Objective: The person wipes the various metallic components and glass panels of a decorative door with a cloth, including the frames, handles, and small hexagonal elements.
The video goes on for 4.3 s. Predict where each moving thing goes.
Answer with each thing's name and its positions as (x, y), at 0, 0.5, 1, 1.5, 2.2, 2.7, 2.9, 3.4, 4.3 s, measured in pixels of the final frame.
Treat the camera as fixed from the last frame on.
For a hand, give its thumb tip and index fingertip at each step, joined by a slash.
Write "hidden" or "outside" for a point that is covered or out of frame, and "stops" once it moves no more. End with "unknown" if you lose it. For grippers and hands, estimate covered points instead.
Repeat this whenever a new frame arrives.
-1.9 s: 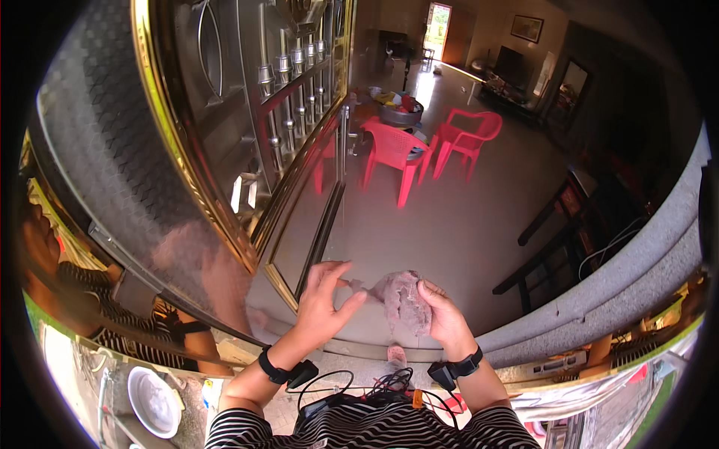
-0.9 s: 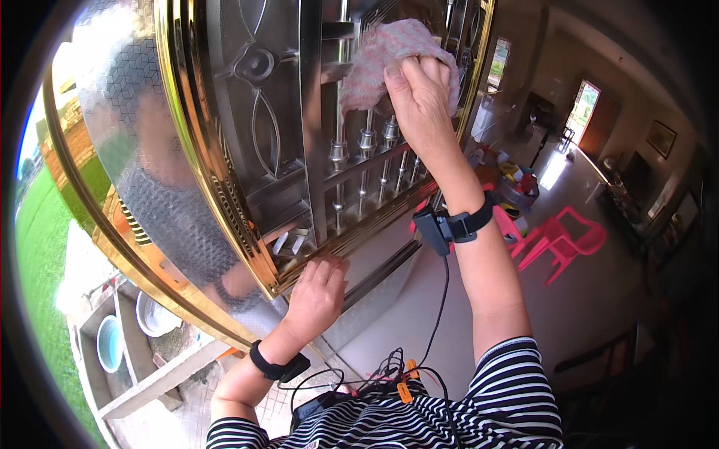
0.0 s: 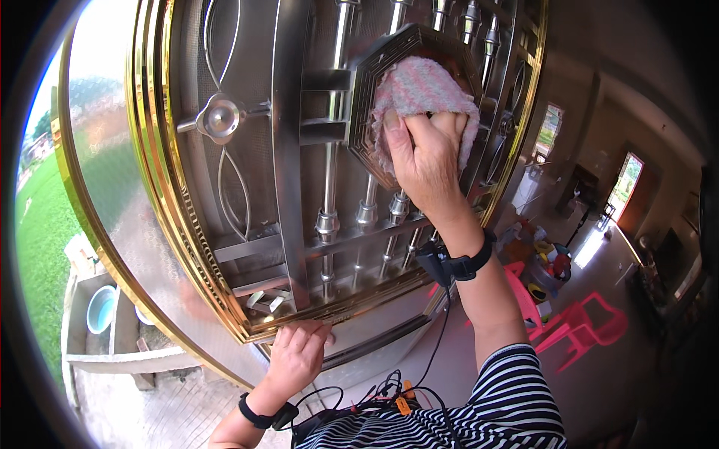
pink-grey fluffy cloth: (422, 99) (426, 100) (453, 55) (428, 49) outside outside outside outside outside
right hand: (384, 123)/(398, 129) (391, 115)/(402, 117) (425, 62)/(433, 61) (390, 57)/(405, 64) outside outside outside outside outside

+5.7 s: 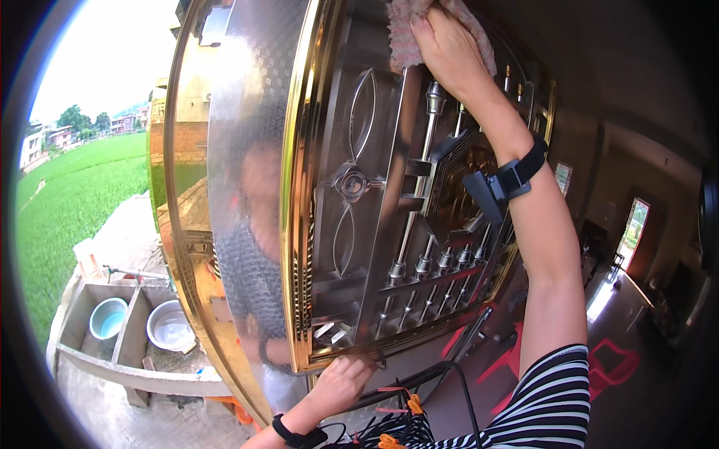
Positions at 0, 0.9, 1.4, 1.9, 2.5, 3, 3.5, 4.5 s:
pink-grey fluffy cloth: (433, 27) (436, 78) (405, 266) (411, 242) (388, 310) (384, 297) (377, 283) (331, 255)
left hand: (362, 386)/(373, 369) (363, 383)/(372, 368) (363, 375)/(372, 363) (317, 348)/(328, 339) (302, 333)/(314, 325) (304, 328)/(312, 315) (307, 329)/(313, 315) (299, 332)/(301, 324)
right hand: (416, 15)/(420, 17) (411, 62)/(412, 54) (386, 292)/(367, 273) (362, 240)/(372, 192) (351, 319)/(352, 303) (346, 308)/(339, 292) (340, 296)/(334, 268) (342, 189)/(297, 189)

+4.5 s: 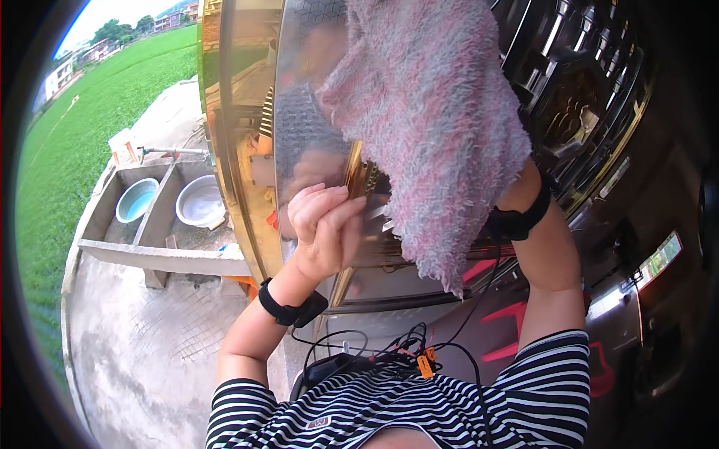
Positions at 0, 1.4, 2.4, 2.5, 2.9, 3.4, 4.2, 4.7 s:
pink-grey fluffy cloth: (427, 118) (395, 144) (440, 256) (421, 280) (394, 282) (400, 284) (431, 274) (441, 274)
left hand: (350, 212)/(358, 201) (246, 201)/(242, 188) (316, 178)/(322, 165) (319, 177)/(326, 165) (332, 178)/(324, 160) (335, 183)/(320, 159) (361, 187)/(337, 158) (361, 189)/(337, 156)
right hand: (462, 43)/(402, 30) (433, 66)/(347, 70) (405, 251)/(403, 225) (387, 272)/(396, 251) (369, 280)/(374, 267) (369, 273)/(380, 267) (401, 280)/(405, 244) (409, 277)/(416, 251)

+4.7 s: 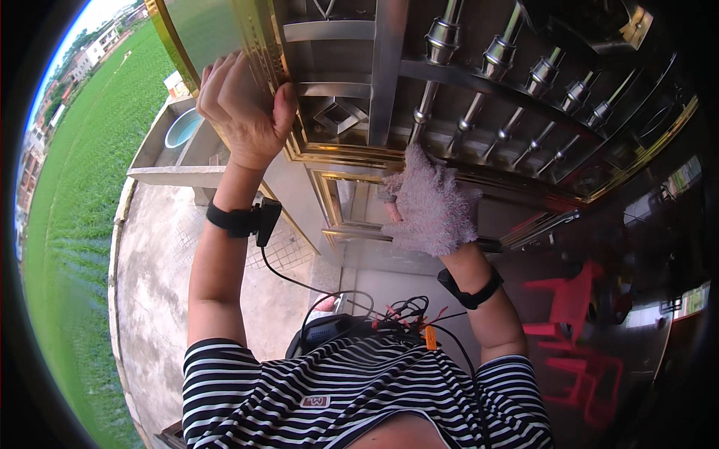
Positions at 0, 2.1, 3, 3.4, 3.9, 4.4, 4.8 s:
pink-grey fluffy cloth: (431, 204) (523, 208) (530, 217) (541, 223) (567, 219) (574, 222) (524, 223)
left hand: (293, 82)/(247, 50) (289, 78)/(239, 54) (283, 77)/(234, 56) (281, 76)/(233, 55) (282, 75)/(235, 54) (291, 82)/(247, 52) (296, 77)/(249, 48)
right hand: (388, 199)/(403, 169) (508, 198)/(504, 183) (538, 193)/(535, 178) (554, 205)/(540, 189) (565, 199)/(554, 190) (577, 198)/(566, 193) (539, 206)/(545, 194)

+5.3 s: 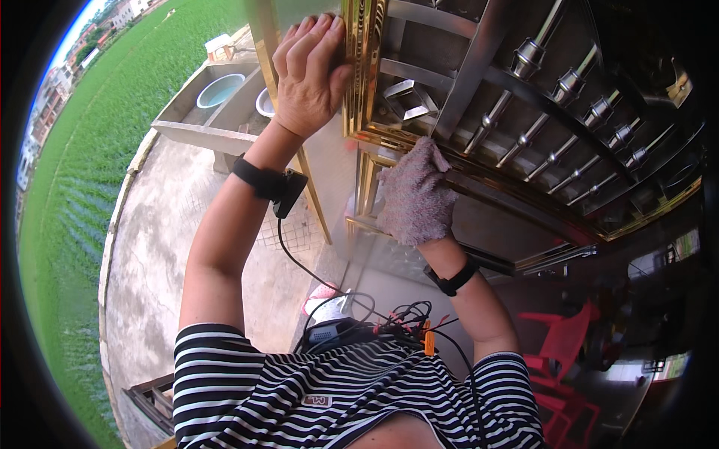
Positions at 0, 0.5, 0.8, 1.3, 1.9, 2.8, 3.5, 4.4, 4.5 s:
pink-grey fluffy cloth: (417, 196) (427, 205) (533, 246) (503, 234) (530, 248) (443, 266) (421, 261) (488, 410) (492, 414)
left hand: (348, 65)/(340, 24) (345, 58)/(340, 22) (347, 57)/(339, 17) (335, 61)/(329, 20) (351, 63)/(341, 20) (342, 63)/(325, 22) (316, 53)/(310, 26) (571, 333)/(589, 336) (572, 342)/(589, 344)
right hand: (397, 174)/(417, 162) (405, 188)/(410, 165) (550, 233)/(548, 234) (500, 225)/(520, 215) (529, 247)/(540, 239) (444, 254)/(452, 242) (431, 261)/(437, 248) (484, 421)/(482, 417) (489, 424)/(487, 419)

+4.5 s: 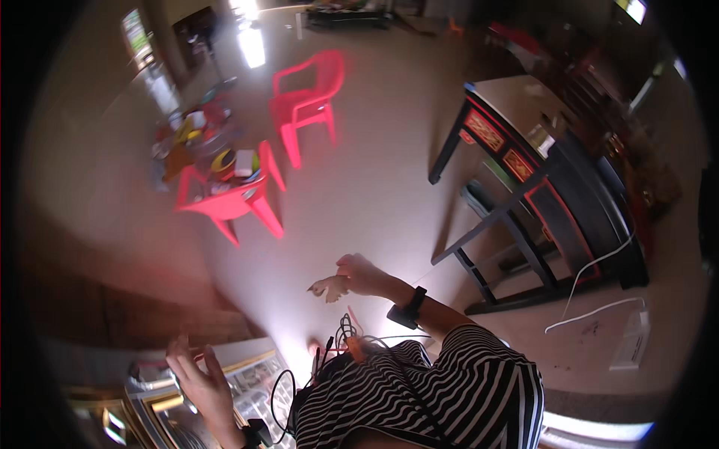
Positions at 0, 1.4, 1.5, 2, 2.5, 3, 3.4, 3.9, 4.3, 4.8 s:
pink-grey fluffy cloth: (330, 287) (401, 119) (407, 107) (432, 78) (482, 81) (502, 88) stops
bunch of keys: hidden (546, 119) (546, 119) (546, 119) (546, 119) (546, 119) (546, 119) (550, 129) (533, 100) (457, 45)
left hand: (200, 356)/(182, 335) (385, 117)/(391, 115) (382, 104)/(389, 102) (384, 73)/(389, 74) (418, 60)/(422, 60) (424, 56)/(429, 57) (429, 59)/(431, 61) (440, 64)/(441, 67) (448, 63)/(453, 66) (455, 64)/(462, 64)
right hand: (342, 280)/(339, 283) (402, 123)/(401, 118) (406, 111)/(405, 107) (433, 75)/(430, 77) (484, 78)/(487, 82) (506, 102)/(512, 106) (540, 136)/(551, 138) (548, 145)/(549, 149) (541, 117)/(542, 118) (463, 60)/(466, 62)

